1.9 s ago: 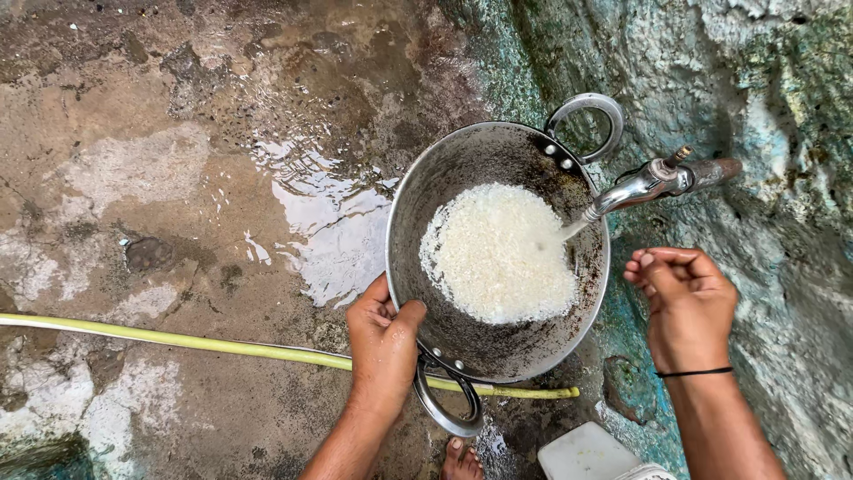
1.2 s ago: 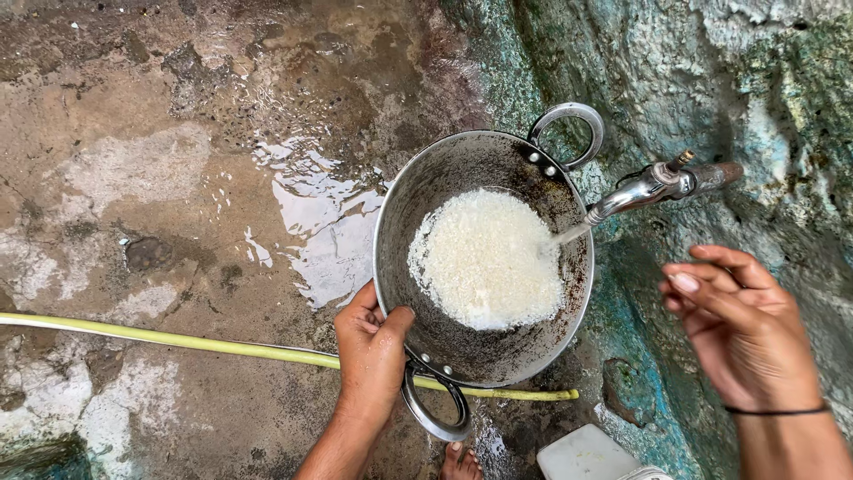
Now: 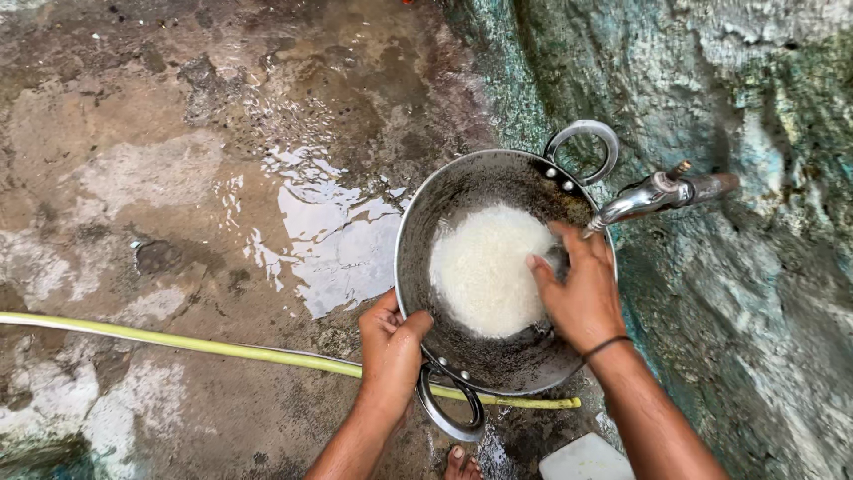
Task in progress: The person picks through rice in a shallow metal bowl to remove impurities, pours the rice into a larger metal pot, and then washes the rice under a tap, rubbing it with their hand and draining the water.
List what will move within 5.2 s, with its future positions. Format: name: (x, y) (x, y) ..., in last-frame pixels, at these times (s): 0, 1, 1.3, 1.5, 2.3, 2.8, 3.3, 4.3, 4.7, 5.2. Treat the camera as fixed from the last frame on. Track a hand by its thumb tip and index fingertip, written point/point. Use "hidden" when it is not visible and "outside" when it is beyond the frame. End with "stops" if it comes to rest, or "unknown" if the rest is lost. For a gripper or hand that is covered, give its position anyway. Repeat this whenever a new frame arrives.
left hand: (427, 321)/(437, 300) (433, 312)/(441, 296) (436, 308)/(443, 297) (440, 306)/(447, 296) (436, 303)/(445, 290) (436, 296)/(443, 283) (431, 295)/(439, 279) (435, 296)/(444, 283) (432, 294)/(441, 284) (430, 296)/(437, 288)
right hand: (527, 266)/(544, 229) (483, 297)/(469, 251) (525, 307)/(495, 276) (483, 317)/(460, 273) (476, 292)/(459, 252) (500, 234)/(502, 221) (503, 251)/(504, 233) (502, 246)/(509, 250) (488, 245)/(509, 230) (504, 292)/(526, 245)

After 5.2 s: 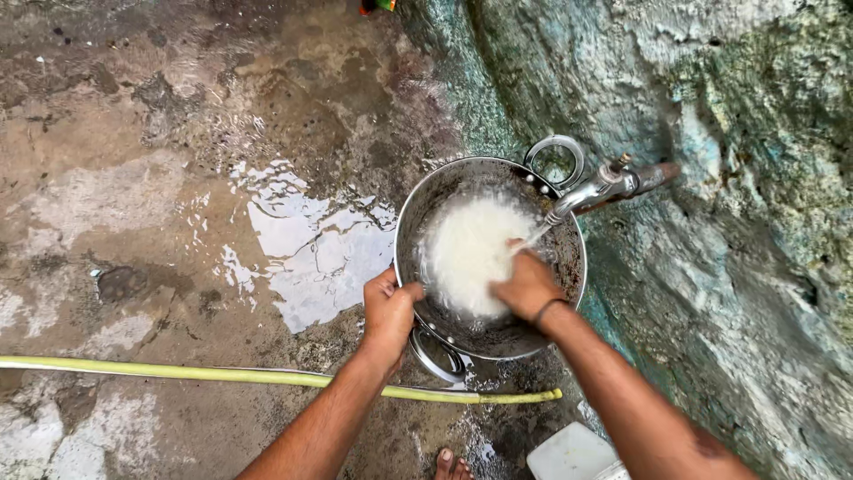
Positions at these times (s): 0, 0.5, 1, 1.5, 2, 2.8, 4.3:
two-handled metal pot of rice: (490, 259) (486, 250) (483, 250) (481, 253) (498, 263) (440, 241) (347, 200)
left hand: (419, 289)/(426, 282) (417, 289)/(425, 274) (414, 286)/(421, 273) (410, 288)/(418, 278) (420, 290)/(424, 281) (379, 279)/(385, 269) (284, 256)/(269, 217)
right hand: (492, 282)/(512, 235) (461, 285)/(441, 240) (472, 276)/(445, 232) (496, 196)/(481, 205) (585, 282)/(587, 265) (544, 263)/(538, 259) (465, 185)/(447, 177)

